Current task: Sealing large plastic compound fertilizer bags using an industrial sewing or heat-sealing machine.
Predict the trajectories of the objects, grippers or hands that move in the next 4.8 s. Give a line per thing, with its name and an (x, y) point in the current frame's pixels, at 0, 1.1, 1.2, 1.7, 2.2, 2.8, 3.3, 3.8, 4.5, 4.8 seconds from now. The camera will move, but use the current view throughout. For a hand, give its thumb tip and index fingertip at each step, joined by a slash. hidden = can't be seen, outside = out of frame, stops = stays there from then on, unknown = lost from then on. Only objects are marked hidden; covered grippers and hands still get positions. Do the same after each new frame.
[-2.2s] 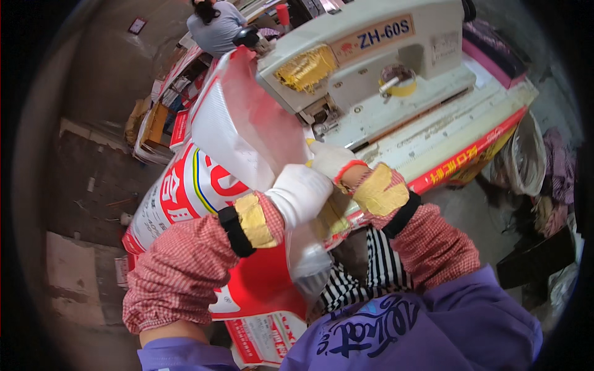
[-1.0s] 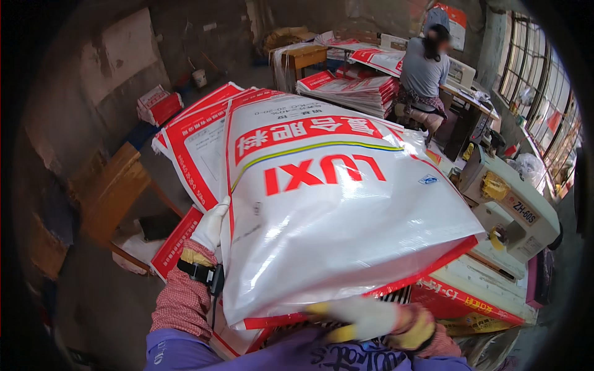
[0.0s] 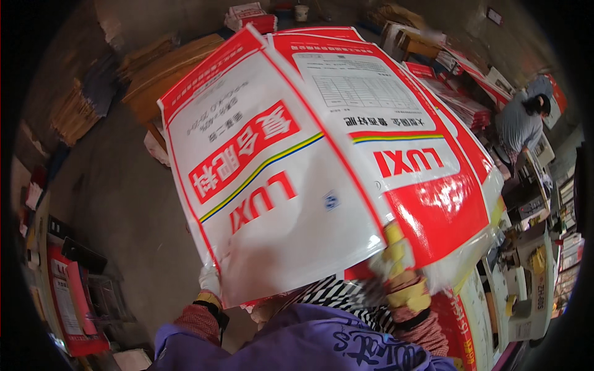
red and white LUXI fertilizer bag: (265, 176) (274, 212) (256, 199) stops
red and white LUXI fertilizer bag: (394, 139) (394, 139) (394, 139) (399, 160) (405, 162) (410, 164) (403, 150) (400, 160) (364, 163) (356, 162)
left hand: (214, 265)/(215, 266) (224, 257)/(218, 259) (224, 256)/(215, 254) (292, 200)/(291, 190) (413, 283)/(423, 271) (504, 211)/(496, 211) (492, 193)/(489, 192) (356, 318)/(354, 306) (493, 218)/(495, 219) (503, 201)/(505, 200)
right hand: (380, 230)/(378, 227) (403, 291)/(405, 280) (436, 291)/(422, 275) (413, 294)/(402, 290) (422, 281)/(416, 278) (422, 293)/(425, 293) (434, 231)/(431, 227) (508, 233)/(499, 219) (452, 229)/(457, 206) (453, 218)/(455, 196)

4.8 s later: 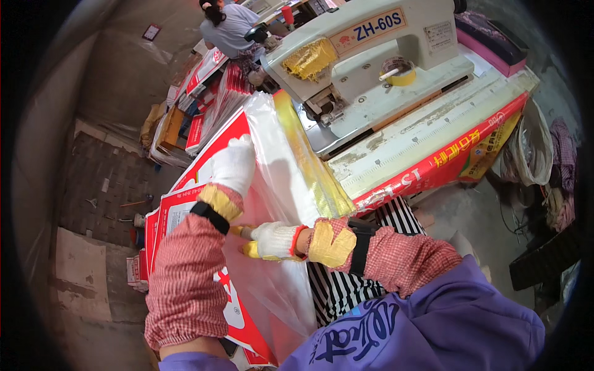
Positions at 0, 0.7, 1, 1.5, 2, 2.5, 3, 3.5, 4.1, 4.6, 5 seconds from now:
red and white LUXI fertilizer bag: (237, 274) (244, 229) (256, 228) (252, 240) (259, 251) (287, 242) (285, 239) (258, 201) (253, 170) (222, 185) (238, 183)
left hand: (242, 149)/(242, 144) (199, 68)/(193, 70) (213, 67)/(207, 70) (214, 71)/(210, 66) (262, 90)/(259, 92) (299, 111)/(304, 102) (301, 125)/(305, 122) (254, 67)/(253, 63) (335, 238)/(332, 210) (265, 308)/(258, 299) (314, 305)/(313, 302)
right hand: (241, 252)/(234, 228) (387, 229)/(393, 219) (361, 185)/(365, 148) (338, 212)/(345, 210) (303, 229)/(302, 225) (393, 226)/(389, 213) (387, 249)/(391, 232) (332, 164)/(329, 158) (324, 147)/(325, 146) (323, 158)/(325, 157) (345, 194)/(344, 191)

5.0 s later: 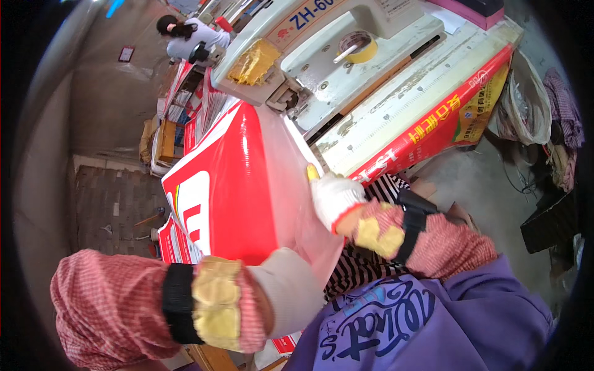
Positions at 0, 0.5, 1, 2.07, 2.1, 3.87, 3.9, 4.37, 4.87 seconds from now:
red and white LUXI fertilizer bag: (227, 190) (206, 146) (195, 182) (221, 193) (222, 193) (230, 181) (230, 173) (215, 171) (201, 140)
left hand: (288, 302)/(290, 299) (253, 208)/(240, 193) (322, 238)/(309, 233) (302, 278)/(299, 274) (306, 281)/(303, 277) (353, 246)/(353, 235) (345, 240)/(349, 229) (297, 229)/(300, 218) (287, 137)/(284, 138)
right hand: (322, 186)/(323, 182) (283, 158)/(287, 146) (267, 163)/(271, 163) (289, 157)/(287, 148) (288, 162)/(284, 152) (296, 149)/(300, 144) (294, 152)/(298, 146) (315, 165)/(320, 161) (289, 138)/(285, 134)

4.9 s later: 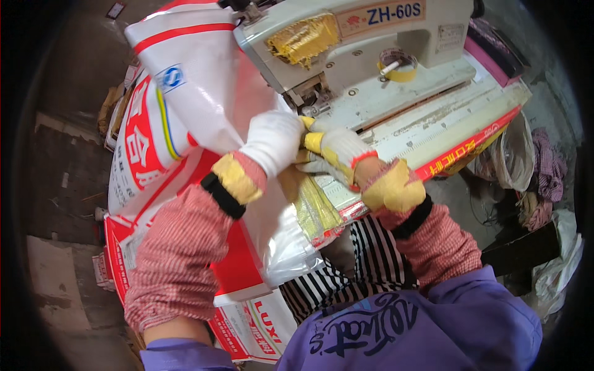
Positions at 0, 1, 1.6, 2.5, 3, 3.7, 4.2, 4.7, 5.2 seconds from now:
red and white LUXI fertilizer bag: (186, 116) (113, 317) (187, 357) (239, 350) (254, 343) (250, 351) stops
red and white LUXI fertilizer bag: (227, 260) (227, 260) (227, 260) (227, 260) (227, 260) (227, 260) (170, 253) (165, 249) (160, 252)
left hand: (297, 138)/(292, 137) (167, 302)/(162, 295) (234, 370)/(236, 365) (329, 368)/(330, 367) (317, 359)/(317, 360) (267, 335)/(258, 336) (263, 246)/(257, 242) (251, 248)/(249, 243) (213, 228)/(213, 226)
right hand: (302, 139)/(294, 133) (224, 342)/(225, 329) (344, 248)/(300, 238) (270, 264)/(275, 266) (275, 267)/(278, 267) (304, 297)/(301, 298) (297, 205)/(293, 208) (250, 207)/(270, 203) (242, 211)/(259, 200)

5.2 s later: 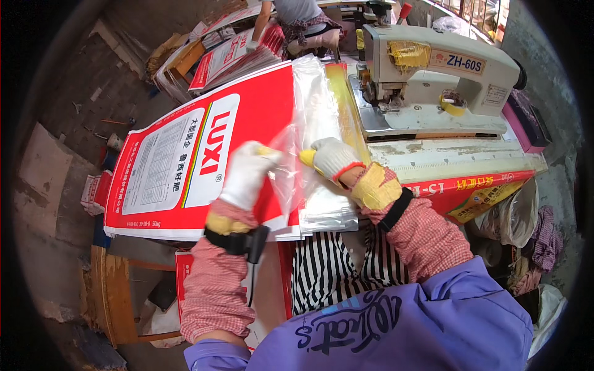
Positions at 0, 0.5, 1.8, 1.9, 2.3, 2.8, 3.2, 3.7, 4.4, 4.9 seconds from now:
red and white LUXI fertilizer bag: (204, 158) (205, 157) (219, 183) (211, 188) (218, 187) (222, 171) (233, 174) (230, 183) (273, 198) (277, 205)
left hand: (275, 155)/(272, 156) (245, 207)/(239, 200) (290, 86)/(293, 85) (279, 83)/(280, 83) (264, 53)/(262, 52) outside outside (302, 1)/outside (342, 78)/(345, 75) (349, 90)/(354, 86)
right hand: (301, 156)/(315, 157) (271, 250)/(267, 247) (248, 129)/(247, 122) (241, 125)/(244, 124) (241, 134)/(242, 127) (313, 241)/(311, 243) (401, 179)/(404, 164) (355, 166)/(349, 152) (400, 212)/(390, 200) (412, 228)/(411, 227)

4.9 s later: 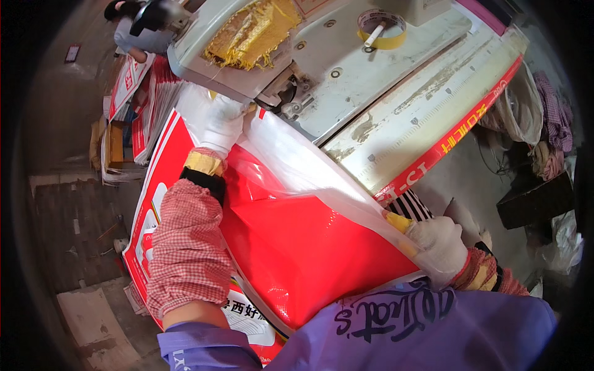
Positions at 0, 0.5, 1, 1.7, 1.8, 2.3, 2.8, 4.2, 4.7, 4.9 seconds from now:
red and white LUXI fertilizer bag: (269, 246) (266, 223) (245, 223) (221, 228) (229, 240) (213, 226) (182, 146) (203, 141) (182, 198) (162, 157)
left hand: (243, 105)/(246, 95) (232, 88)/(225, 79) (224, 115)/(214, 107) (303, 355)/(299, 353) (370, 336)/(364, 333) (356, 318)/(352, 312) (302, 268)/(267, 230) (314, 262)/(320, 246) (332, 248)/(330, 248) (281, 144)/(280, 141)
right hand: (404, 243)/(403, 237) (366, 206)/(350, 192) (298, 136)/(301, 132) (357, 172)/(352, 175) (347, 162)/(348, 166) (296, 163)/(299, 154) (273, 148)/(277, 130) (256, 161)/(255, 157) (297, 151)/(304, 149) (295, 140)/(283, 128)

